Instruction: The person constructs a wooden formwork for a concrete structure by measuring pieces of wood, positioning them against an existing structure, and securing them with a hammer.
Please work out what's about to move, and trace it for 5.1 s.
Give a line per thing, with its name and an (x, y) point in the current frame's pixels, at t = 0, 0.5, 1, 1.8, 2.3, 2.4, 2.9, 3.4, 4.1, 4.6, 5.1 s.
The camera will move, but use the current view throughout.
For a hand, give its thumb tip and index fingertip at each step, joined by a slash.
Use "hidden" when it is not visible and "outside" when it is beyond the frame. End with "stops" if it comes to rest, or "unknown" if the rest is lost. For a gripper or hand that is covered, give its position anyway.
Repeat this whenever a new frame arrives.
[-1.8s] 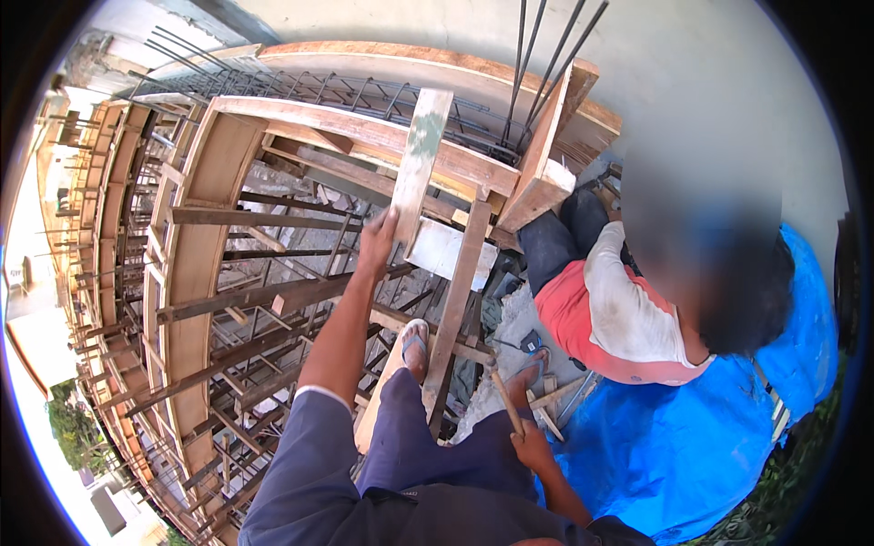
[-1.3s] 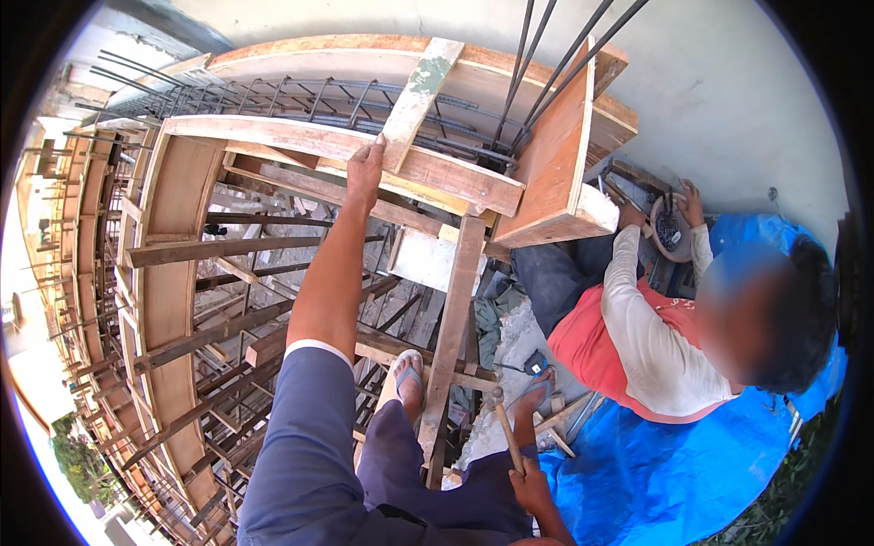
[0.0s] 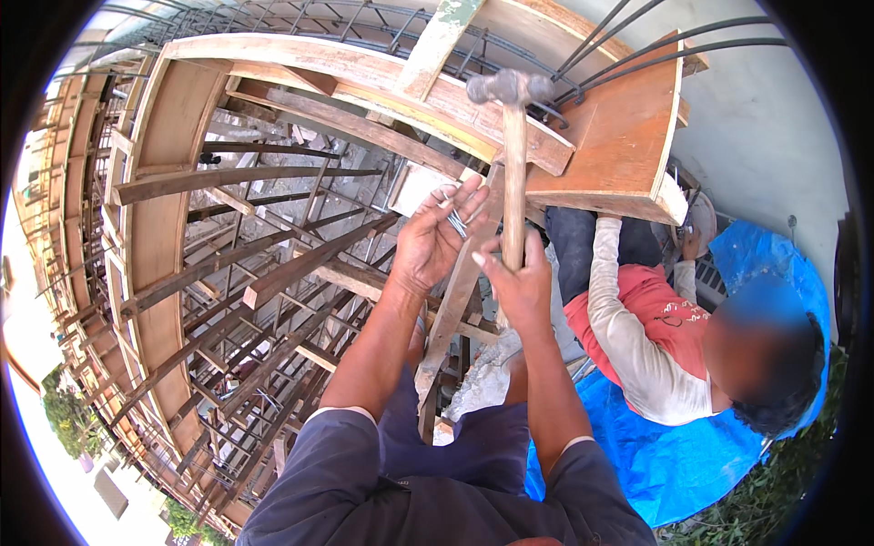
short wooden plank with green and white paint: (440, 41) (440, 41) (440, 41) (440, 41) (440, 41) (440, 41) (440, 41) (440, 41) (440, 41) (461, 17) (453, 13)
hammer with wooden handle: (513, 171) (504, 169) (517, 173) (522, 161) (527, 184) (526, 189) (526, 203) outside (518, 61) (510, 133) outside
handful of metal nails: (457, 224) (459, 237) (454, 235) (470, 220) (441, 25) (450, 3) outside outside outside hidden hidden
left hand: (448, 200)/(455, 189) (449, 218)/(455, 208) (435, 209)/(451, 216) (481, 221)/(484, 204) (454, 22)/(445, 22) (465, 2)/(454, 2) outside outside outside (466, 32)/(433, 14) (467, 39)/(436, 26)
right hand: (482, 256)/(502, 250) (475, 243)/(489, 233) (483, 236)/(494, 232) (491, 201)/(499, 201) (508, 232)/(507, 237) (510, 238)/(512, 238) (519, 245)/(527, 234) (523, 44)/(546, 25) (512, 119)/(531, 105) (507, 182)/(524, 163) (523, 18)/(549, 8)

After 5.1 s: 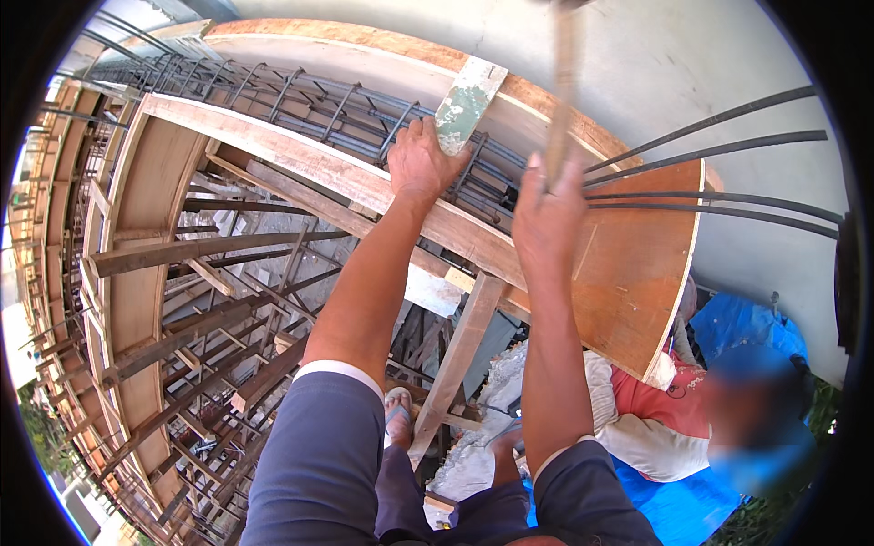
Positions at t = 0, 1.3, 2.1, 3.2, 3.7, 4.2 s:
short wooden plank with green and white paint: (457, 116) (460, 121) (457, 117) (452, 128) (443, 126) (393, 140)
hammer with wooden handle: (563, 96) (575, 106) (520, 111) (488, 438) (499, 392) (532, 425)
left hand: (471, 149)/(437, 129) (468, 149)/(436, 130) (467, 148)/(436, 127) (417, 178)/(361, 199) (403, 177)/(376, 206) (384, 160)/(356, 185)
right hand: (548, 160)/(575, 141) (554, 165)/(554, 173) (524, 156)/(526, 174) (487, 430)/(478, 448) (480, 406)/(480, 419) (529, 444)/(536, 437)

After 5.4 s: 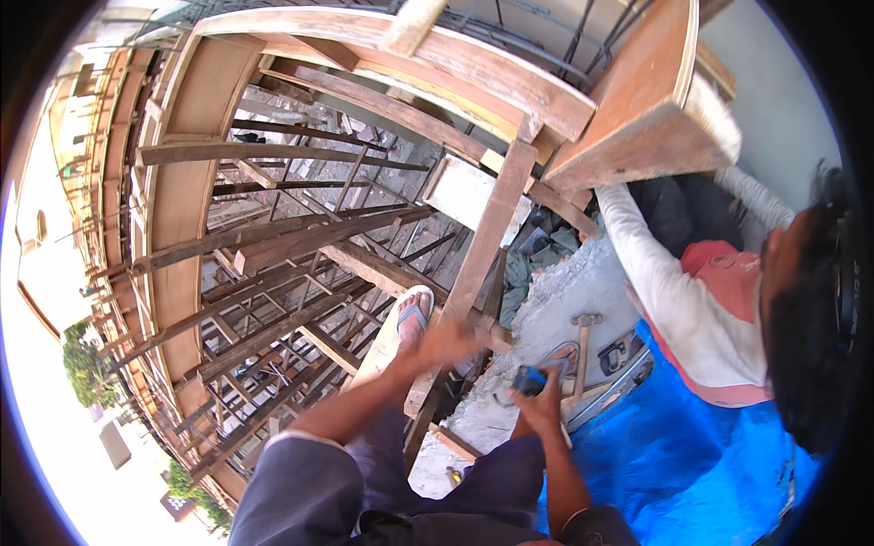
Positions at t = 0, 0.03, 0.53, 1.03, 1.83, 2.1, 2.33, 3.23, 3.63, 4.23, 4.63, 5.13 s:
blue and black tape measure: (530, 381) (520, 391) (462, 524) (405, 532) (314, 505) (338, 520) (348, 514) (217, 359) (163, 263) (137, 166) (121, 126) (152, 67)
left hand: (475, 331)/(475, 316) (490, 365)/(484, 348) (479, 476)/(489, 446) (455, 465)/(456, 455) (333, 418)/(338, 414) (264, 335)/(269, 337) (268, 316)/(280, 321) (322, 372)/(345, 339) (266, 332)/(305, 307) (223, 240)/(247, 217) (199, 183)/(217, 176) (189, 103)/(195, 104)
right hand: (510, 392)/(540, 368) (505, 399)/(535, 375) (496, 461)/(487, 435) (459, 475)/(459, 449) (432, 463)/(432, 424) (471, 466)/(477, 427) (458, 466)/(467, 431) (378, 137)/(418, 110) (382, 37)/(410, 5) (390, 49)/(412, 16) (390, 49)/(411, 17) (388, 59)/(415, 24)

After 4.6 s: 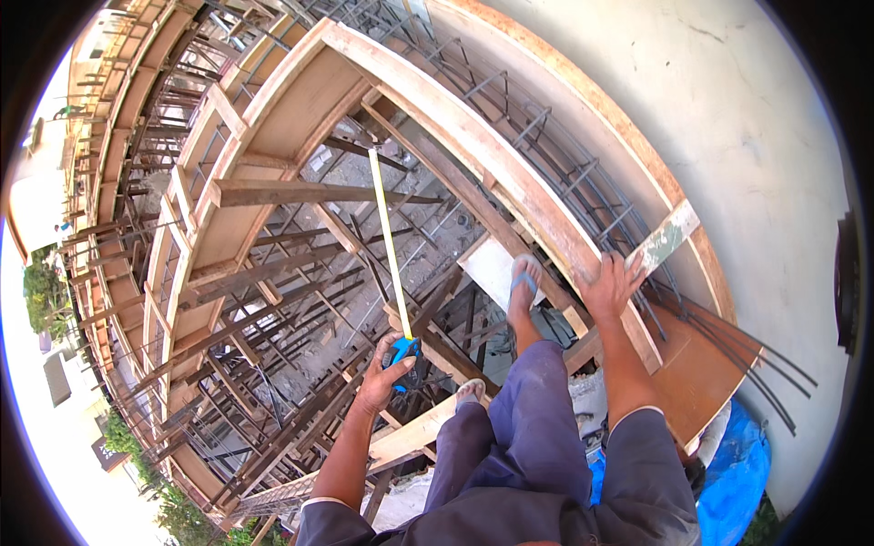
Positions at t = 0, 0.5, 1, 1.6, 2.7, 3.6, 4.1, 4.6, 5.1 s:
blue and black tape measure: (403, 360) (343, 211) (313, 107) (302, 90) (301, 78) (505, 315) (491, 375) (493, 405) (516, 413)
left hand: (413, 361)/(407, 334) (356, 205)/(344, 189) (322, 113)/(311, 98) (309, 96)/(303, 76) (304, 86)/(295, 68) (515, 323)/(507, 291) (504, 378)/(498, 354) (504, 402)/(498, 380) (526, 418)/(521, 387)
right hand: (581, 273)/(607, 255) (576, 283)/(606, 261) (576, 296)/(605, 275) (487, 187)/(507, 153) (484, 184)/(502, 148) (628, 277)/(629, 285) (630, 261)/(623, 273) stops

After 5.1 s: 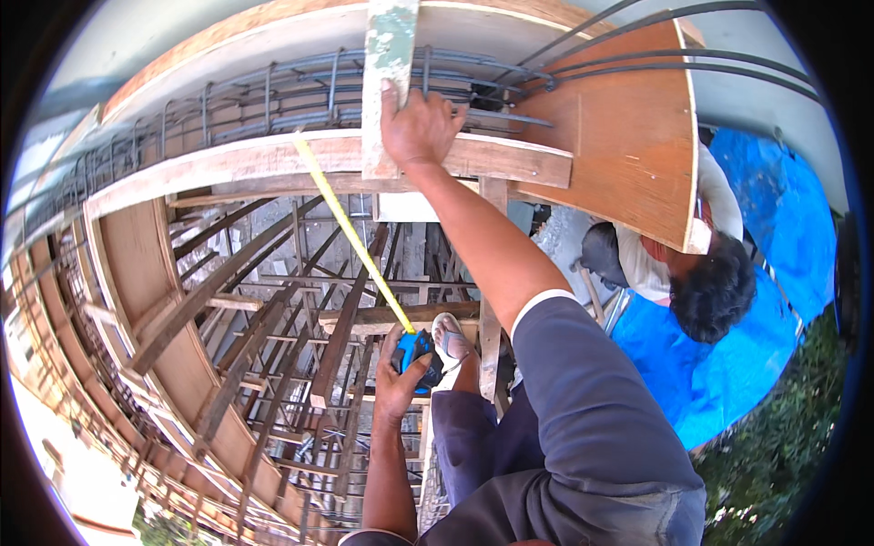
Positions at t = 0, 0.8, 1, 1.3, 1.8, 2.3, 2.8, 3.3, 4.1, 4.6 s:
blue and black tape measure: (415, 358) (457, 246) (452, 232) (445, 218) (451, 228) (533, 374) (542, 409) (568, 410) (567, 359) hidden
left hand: (426, 358)/(406, 324) (480, 242)/(452, 220) (472, 224)/(440, 203) (465, 222)/(426, 196) (465, 234)/(431, 209) (532, 385)/(531, 367) (550, 430)/(540, 399) (571, 432)/(557, 400) (575, 372)/(576, 369) (596, 372)/(598, 370)
right hand: (390, 86)/(411, 102) (517, 209)/(508, 205) (510, 254)/(505, 249) (513, 285)/(510, 282) (519, 291)/(515, 289) (532, 378)/(538, 350) (542, 411)/(543, 387) (569, 419)/(575, 391) (562, 356)/(575, 355) (586, 307)/(589, 298)

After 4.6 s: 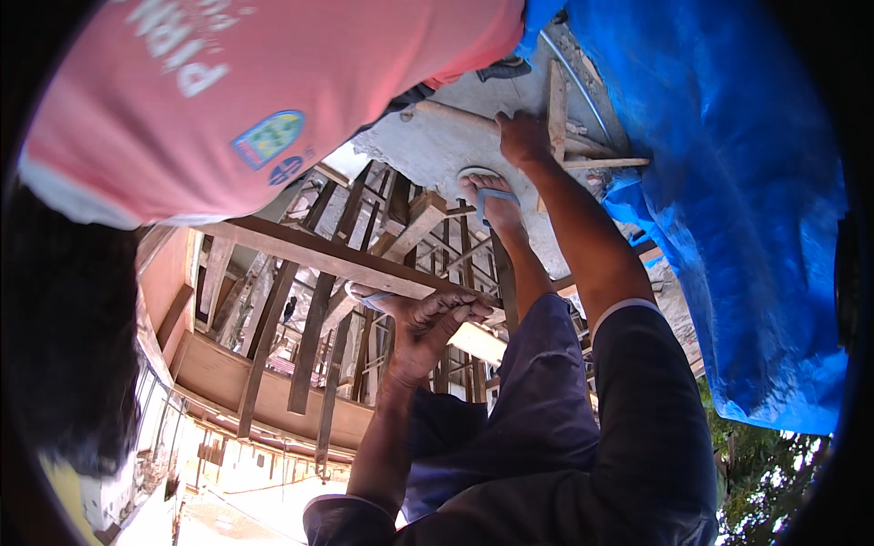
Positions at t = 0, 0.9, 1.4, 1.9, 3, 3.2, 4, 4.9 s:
short wooden plank with green and white paint: (112, 315) (112, 315) (112, 315) (112, 315) (124, 318) (115, 316) (124, 297) (127, 302)
hammer with wooden handle: (471, 120) (389, 319) (213, 329) (169, 343) (126, 355) (138, 348) (258, 372) (175, 314)
left hand: (461, 313)/(469, 302) (197, 356)/(196, 348) (135, 334)/(135, 325) (136, 334)/(133, 327) (135, 330)/(134, 327) (136, 332)/(134, 328) (145, 312)/(154, 300) (143, 314)/(150, 311)
right hand: (503, 136)/(498, 117) (448, 352)/(459, 335) (252, 372)/(251, 354) (201, 382)/(195, 361) (144, 381)/(153, 364) (149, 370)/(158, 353) (266, 380)/(250, 352) (194, 334)/(168, 317)

